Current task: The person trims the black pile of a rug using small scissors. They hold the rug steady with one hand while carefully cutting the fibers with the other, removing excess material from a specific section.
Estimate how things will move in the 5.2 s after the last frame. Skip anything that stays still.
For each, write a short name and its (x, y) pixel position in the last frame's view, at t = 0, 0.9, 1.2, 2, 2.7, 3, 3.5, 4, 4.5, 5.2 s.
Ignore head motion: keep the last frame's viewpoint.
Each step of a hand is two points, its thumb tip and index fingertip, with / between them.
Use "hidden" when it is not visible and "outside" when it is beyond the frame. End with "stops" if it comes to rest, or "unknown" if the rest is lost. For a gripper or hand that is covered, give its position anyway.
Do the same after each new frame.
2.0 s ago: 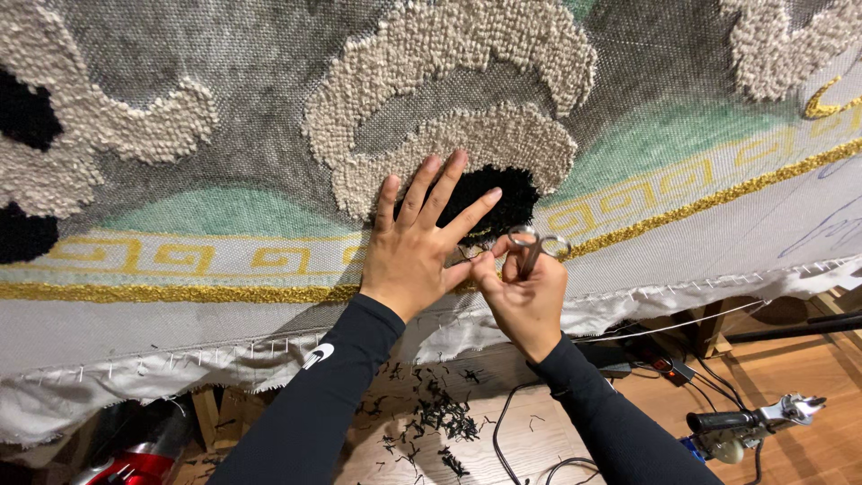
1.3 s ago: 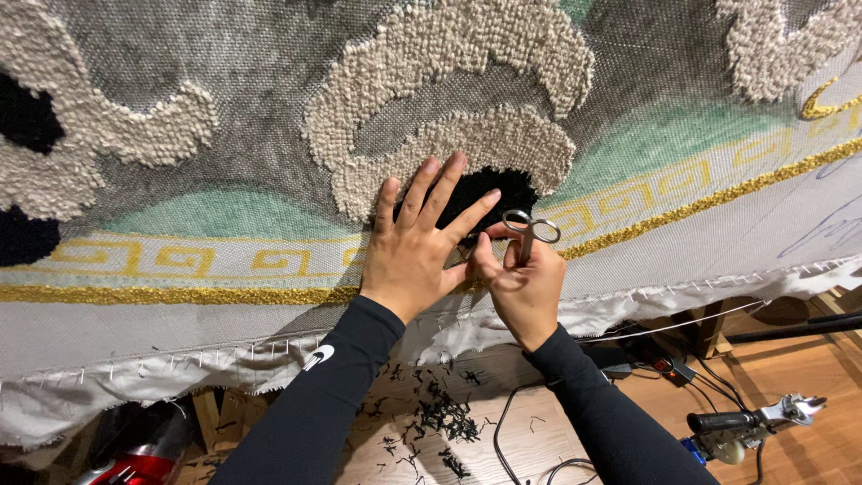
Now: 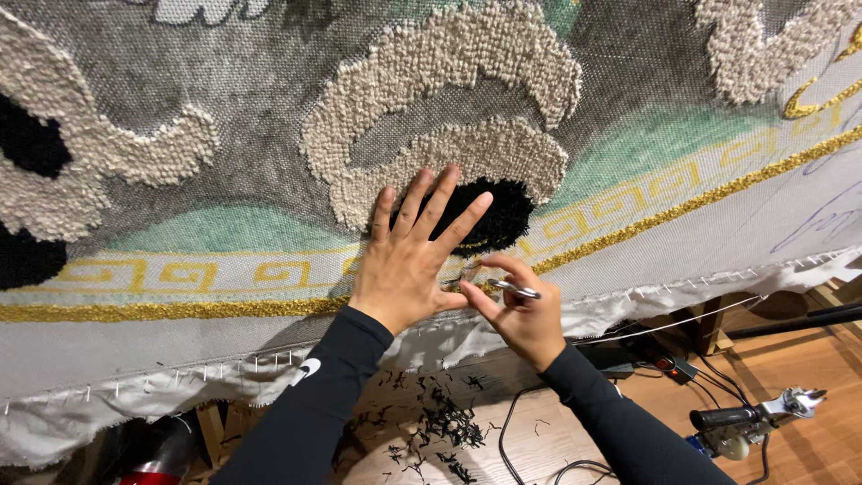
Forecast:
small silver scissors: (505, 287) (437, 322) (456, 319) (547, 234) (583, 231) (574, 230) (576, 236) (566, 237) (550, 240) (541, 238)
left hand: (473, 309)/(484, 199) (387, 227)/(429, 216) (325, 181)/(387, 225) (450, 273)/(442, 260) (475, 252)/(455, 222) (480, 246)/(460, 203) (478, 238)/(465, 176) (482, 235)/(469, 177) (478, 224)/(470, 175) (474, 225)/(466, 189)
right hand: (470, 288)/(484, 261) (425, 330)/(427, 309) (447, 325)/(467, 315) (544, 255)/(529, 252) (574, 231)/(553, 228) (545, 232)/(540, 222) (536, 224)/(542, 208) (527, 221)/(523, 209) (512, 224)/(511, 213) (506, 220)/(503, 207)

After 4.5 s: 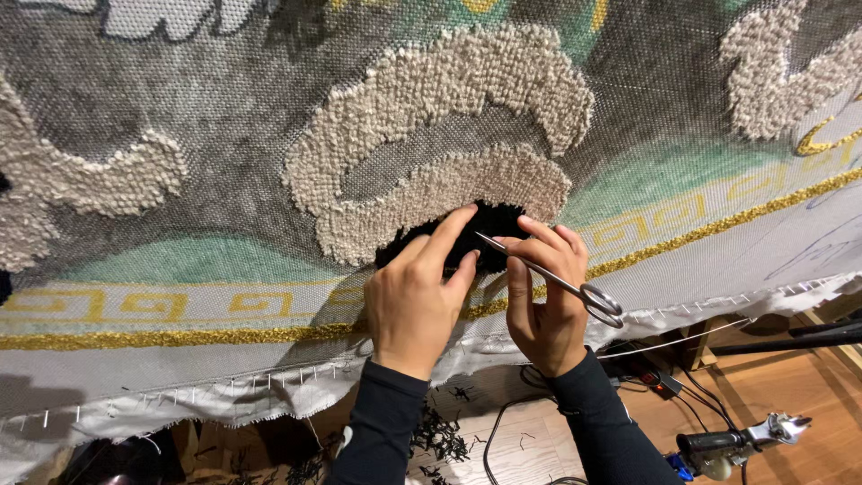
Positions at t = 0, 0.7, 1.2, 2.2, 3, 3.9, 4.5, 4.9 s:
small silver scissors: (555, 279) (546, 276) (535, 270) (541, 273) (551, 269) (548, 266) (537, 269) (548, 267)
right hand: (514, 258)/(513, 246) (507, 254)/(505, 240) (497, 245)/(494, 230) (499, 246)/(498, 234) (507, 248)/(504, 238) (503, 247)/(499, 235) (493, 245)/(492, 235) (502, 246)/(501, 237)

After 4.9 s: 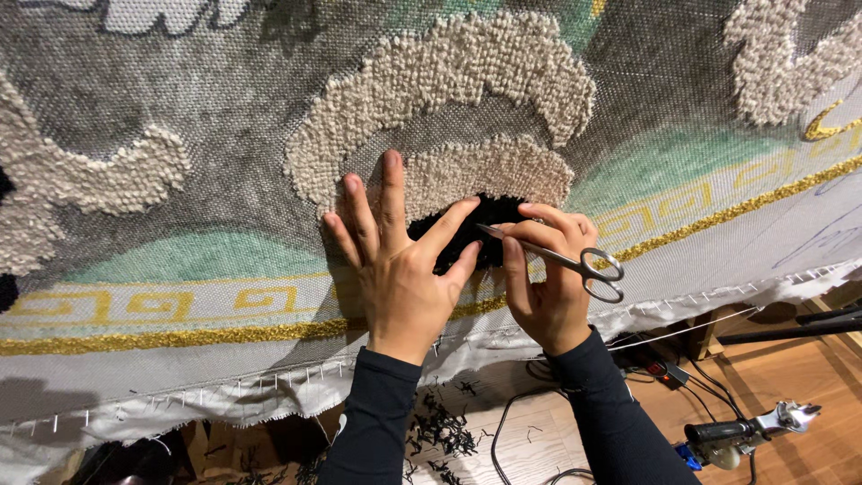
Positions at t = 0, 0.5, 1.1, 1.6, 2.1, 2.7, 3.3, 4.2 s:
left hand: (475, 246)/(473, 206) (476, 246)/(474, 206) (477, 249)/(472, 206) (477, 248)/(473, 206) (481, 247)/(474, 200) (482, 248)/(468, 187) stops

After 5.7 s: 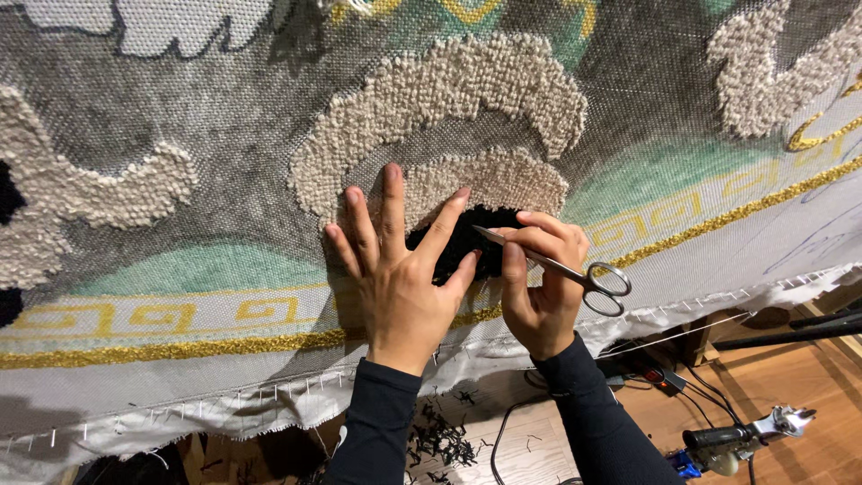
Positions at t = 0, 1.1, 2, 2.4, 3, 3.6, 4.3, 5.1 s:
small silver scissors: (555, 265) (553, 266) (528, 272) (535, 267) (526, 272) (530, 270) (526, 273) (549, 270)
right hand: (507, 244)/(505, 233) (505, 245)/(502, 234) (485, 244)/(480, 231) (493, 241)/(491, 229) (483, 243)/(480, 231) (489, 243)/(487, 233) (485, 243)/(481, 234) (503, 245)/(500, 234)

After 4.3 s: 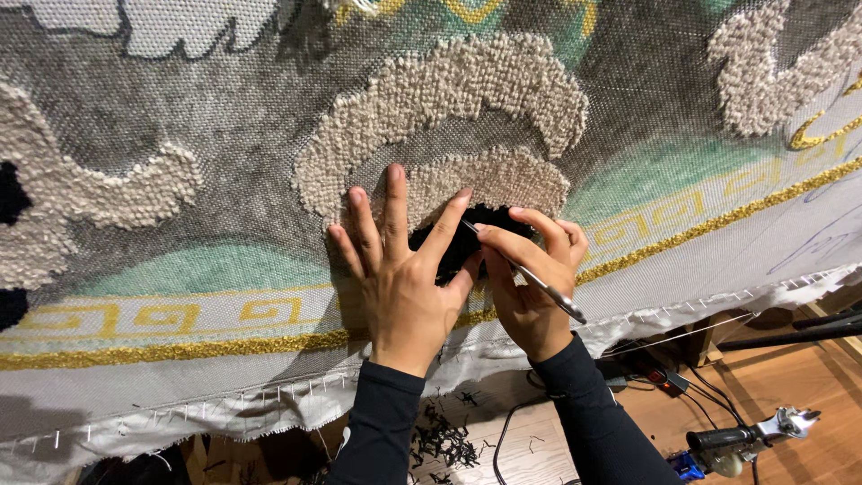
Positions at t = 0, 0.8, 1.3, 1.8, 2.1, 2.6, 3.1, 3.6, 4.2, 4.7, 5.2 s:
small silver scissors: (528, 275) (551, 273) (529, 275) (535, 281) (524, 279) (526, 285) (530, 283) (522, 280) (583, 286) (536, 301) (524, 296)
left hand: (469, 266)/(467, 199) (474, 256)/(467, 202) (460, 243)/(452, 206) (443, 253)/(456, 204) (443, 256)/(456, 204) (442, 254)/(456, 203) (440, 253)/(456, 204) (440, 255)/(456, 201) (446, 278)/(455, 222) (459, 284)/(448, 220) (457, 285)/(450, 221)
right hand: (487, 245)/(482, 236) (505, 247)/(502, 236) (483, 246)/(482, 235) (494, 255)/(494, 244) (481, 252)/(481, 242) (483, 255)/(480, 245) (484, 254)/(482, 247) (478, 251)/(474, 242) (538, 281)/(537, 265) (497, 284)/(494, 268) (487, 280)/(483, 266)

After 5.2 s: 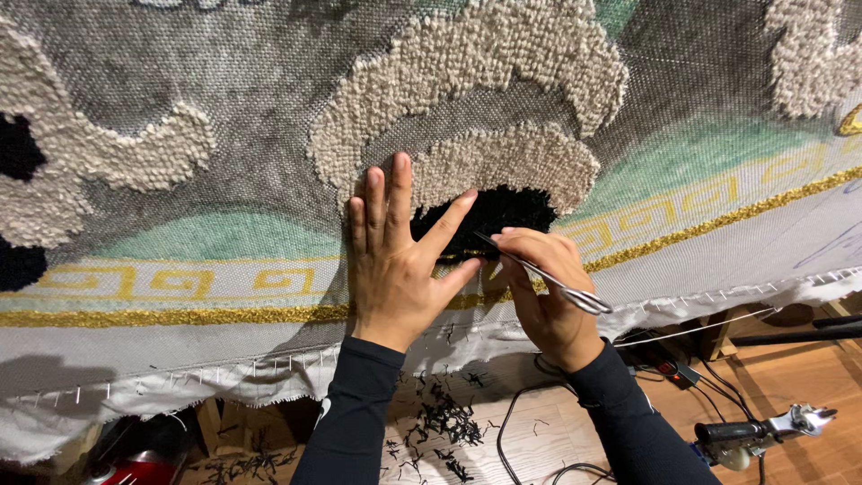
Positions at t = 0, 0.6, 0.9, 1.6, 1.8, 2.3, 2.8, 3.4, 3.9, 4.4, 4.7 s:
small silver scissors: (545, 276) (550, 274) (537, 278) (548, 280) (544, 277) (538, 275) (539, 277) (540, 275) (545, 275) (544, 275) (528, 275)
right hand: (508, 258)/(504, 243) (507, 254)/(505, 242) (494, 253)/(492, 239) (507, 256)/(505, 245) (503, 255)/(503, 246) (497, 256)/(496, 244) (491, 257)/(493, 244) (497, 258)/(498, 244) (502, 257)/(498, 244) (499, 253)/(496, 239) (487, 256)/(483, 239)

